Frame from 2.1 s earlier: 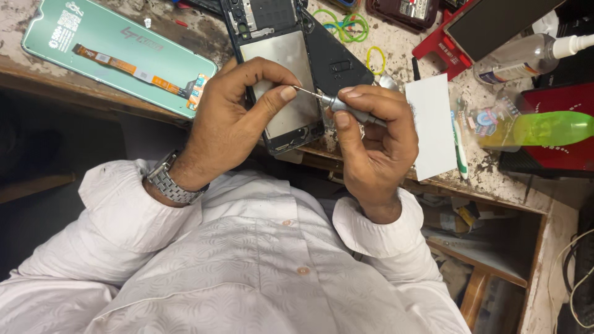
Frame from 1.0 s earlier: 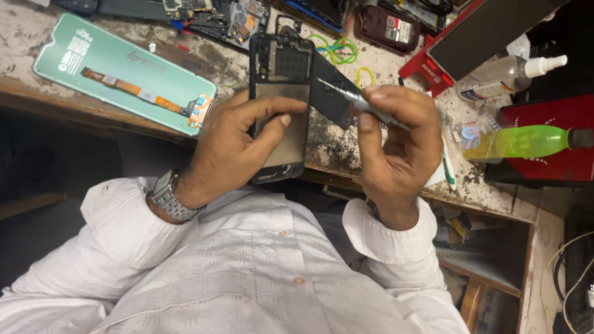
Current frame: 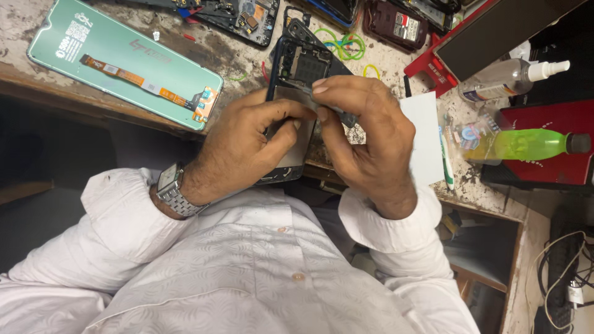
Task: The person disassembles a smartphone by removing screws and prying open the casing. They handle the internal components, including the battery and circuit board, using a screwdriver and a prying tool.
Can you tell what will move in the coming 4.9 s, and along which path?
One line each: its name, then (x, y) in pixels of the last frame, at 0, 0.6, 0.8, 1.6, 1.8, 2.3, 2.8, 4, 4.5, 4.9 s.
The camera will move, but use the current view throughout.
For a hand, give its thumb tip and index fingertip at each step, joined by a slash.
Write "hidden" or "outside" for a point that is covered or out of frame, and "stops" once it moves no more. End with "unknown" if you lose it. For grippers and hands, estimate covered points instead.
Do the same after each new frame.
opened smartphone chassis: (291, 102) (291, 112) (293, 110) (295, 108) (292, 105) (288, 109) (275, 75) (283, 72) (284, 81) (296, 95)
silver precision screwdriver: (325, 102) (326, 101) (329, 101) (324, 92) (322, 90) (318, 96) (434, 100) (384, 112) (385, 117) (366, 128)
left hand: (291, 127)/(308, 117) (288, 134)/(304, 122) (291, 133)/(306, 124) (295, 131)/(307, 119) (296, 128)/(309, 116) (287, 133)/(297, 120) (280, 103)/(289, 99) (290, 99)/(299, 96) (295, 107)/(305, 96) (316, 123)/(320, 107)
right hand: (322, 104)/(327, 92) (323, 103)/(352, 105) (330, 105)/(359, 110) (326, 93)/(354, 93) (331, 96)/(350, 91) (309, 99)/(327, 90) (438, 96)/(444, 94) (377, 103)/(383, 104) (384, 114)/(394, 114) (367, 127)/(378, 127)

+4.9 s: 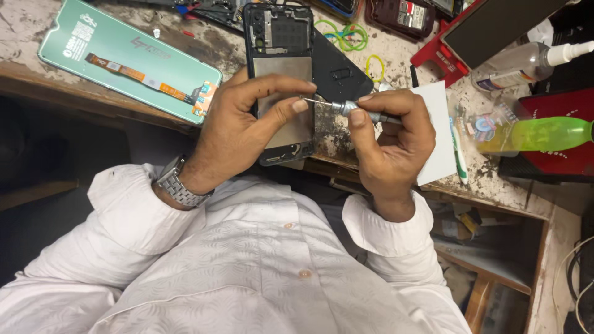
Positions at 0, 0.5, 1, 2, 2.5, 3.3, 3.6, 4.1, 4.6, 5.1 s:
silver precision screwdriver: (356, 110) (354, 110) (350, 112) (350, 115) (368, 133) (333, 155) (331, 154) (328, 153) (329, 153) (322, 154)
left hand: (304, 107)/(308, 89) (297, 101)/(302, 95) (297, 103)/(302, 97) (295, 99)/(301, 94) (286, 91)/(293, 85) (278, 88)/(286, 82) (278, 88)/(285, 82) stops
right hand: (357, 110)/(369, 110) (353, 110)/(365, 109) (346, 114)/(361, 110) (346, 116)/(361, 112) (363, 134)/(375, 133) (326, 157)/(338, 157) (325, 156)/(337, 156) (321, 156)/(331, 156) (326, 162)/(331, 162) (315, 161)/(323, 158)

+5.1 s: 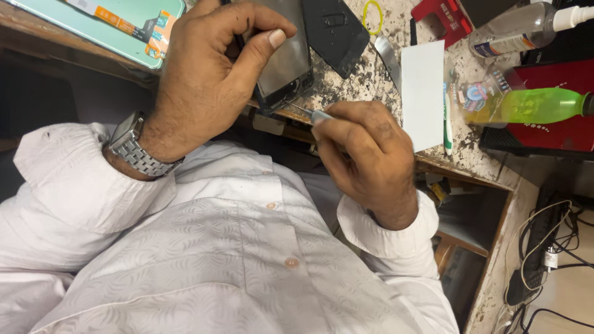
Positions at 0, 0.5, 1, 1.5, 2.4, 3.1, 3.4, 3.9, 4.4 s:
opened smartphone chassis: (270, 25) (266, 29) (260, 24) (260, 17) (279, 32) (284, 41) (288, 49) (291, 42) (290, 42)
silver precision screwdriver: (324, 120) (327, 126) (326, 136) (319, 143) (311, 153) (378, 148) (380, 106) (367, 93) (362, 88)
left hand: (276, 34)/(281, 32) (271, 41)/(279, 38) (273, 41)/(284, 36) (276, 51)/(282, 43) (291, 60)/(297, 52) (293, 60)/(299, 50) (295, 70)/(300, 62) (296, 66)/(300, 61) (295, 67)/(302, 52)
right hand: (314, 127)/(326, 124) (324, 139)/(348, 136) (326, 145)/(340, 138) (312, 152)/(337, 144) (314, 180)/(316, 159) (363, 152)/(375, 145) (378, 115)/(395, 105) (361, 101)/(380, 93) (359, 97)/(376, 87)

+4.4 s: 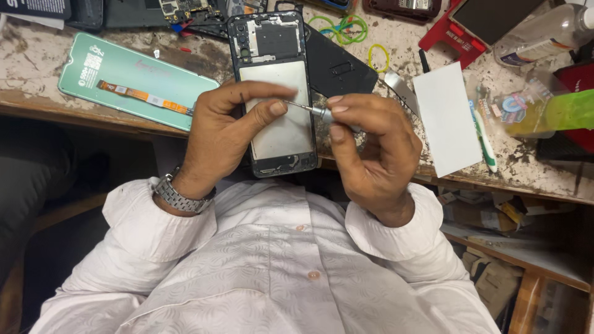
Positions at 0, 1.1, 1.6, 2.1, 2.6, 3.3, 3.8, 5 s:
opened smartphone chassis: (275, 88) (254, 68) (250, 68) (240, 59) (249, 62) (232, 42) (228, 38) (230, 44)
silver precision screwdriver: (333, 116) (308, 143) (309, 145) (302, 149) (309, 147) (371, 65) (363, 58) (415, 82)
left hand: (282, 107)/(288, 94) (264, 101)/(253, 46) (260, 107)/(245, 43) (260, 107)/(245, 38) (260, 106)/(246, 40) (254, 96)/(237, 28) (251, 94)/(232, 29) (253, 98)/(237, 34)
right hand: (335, 123)/(343, 113) (302, 153)/(308, 134) (304, 164)/(321, 143) (296, 154)/(321, 148) (304, 172)/(306, 142) (366, 87)/(336, 60) (359, 85)/(330, 54) (397, 79)/(399, 42)

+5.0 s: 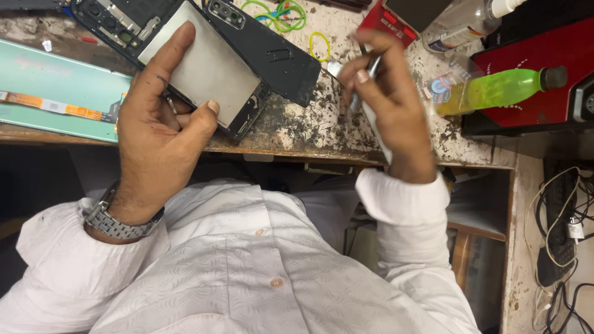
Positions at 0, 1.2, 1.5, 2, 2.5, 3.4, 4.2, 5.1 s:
opened smartphone chassis: (178, 46) (207, 72) (204, 72) (205, 76) (206, 83) (193, 75) (188, 77) (195, 79)
silver precision screwdriver: (366, 79) (314, 97) (304, 101) (297, 110) (302, 111) (303, 133) (299, 135) (298, 144)
left hand: (209, 102)/(185, 35) (240, 108)/(239, 87) (235, 104)/(236, 92) (233, 107)/(234, 96) (235, 113)/(232, 83) (212, 105)/(199, 55) (209, 114)/(197, 59) (218, 116)/(208, 53)
right hand: (350, 77)/(349, 41) (303, 104)/(341, 90) (292, 111)/(327, 98) (285, 121)/(319, 107) (297, 118)/(328, 104) (297, 141)/(320, 134) (302, 157)/(316, 132) (298, 158)/(310, 137)

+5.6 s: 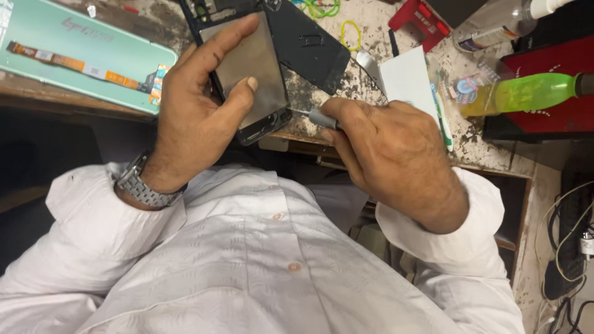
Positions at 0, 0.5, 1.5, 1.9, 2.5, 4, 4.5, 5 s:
opened smartphone chassis: (237, 45) (237, 47) (245, 45) (246, 51) (257, 57) (262, 70) (261, 75) (260, 78)
silver precision screwdriver: (325, 118) (321, 116) (369, 81) (338, 93) (331, 102) (323, 22) (318, 9) (321, 9)
left hand: (248, 85)/(248, 27) (249, 86)/(244, 29) (268, 76)/(275, 61) (277, 86)/(280, 70) (279, 89)/(283, 80) (277, 97)/(291, 67) (274, 100)/(288, 70) (271, 103)/(285, 73)
right hand: (320, 129)/(337, 115) (319, 126)/(334, 115) (367, 85)/(379, 72) (338, 98)/(350, 91) (334, 111)/(343, 102) (328, 34)/(339, 16) (317, 26)/outside (325, 21)/(363, 24)

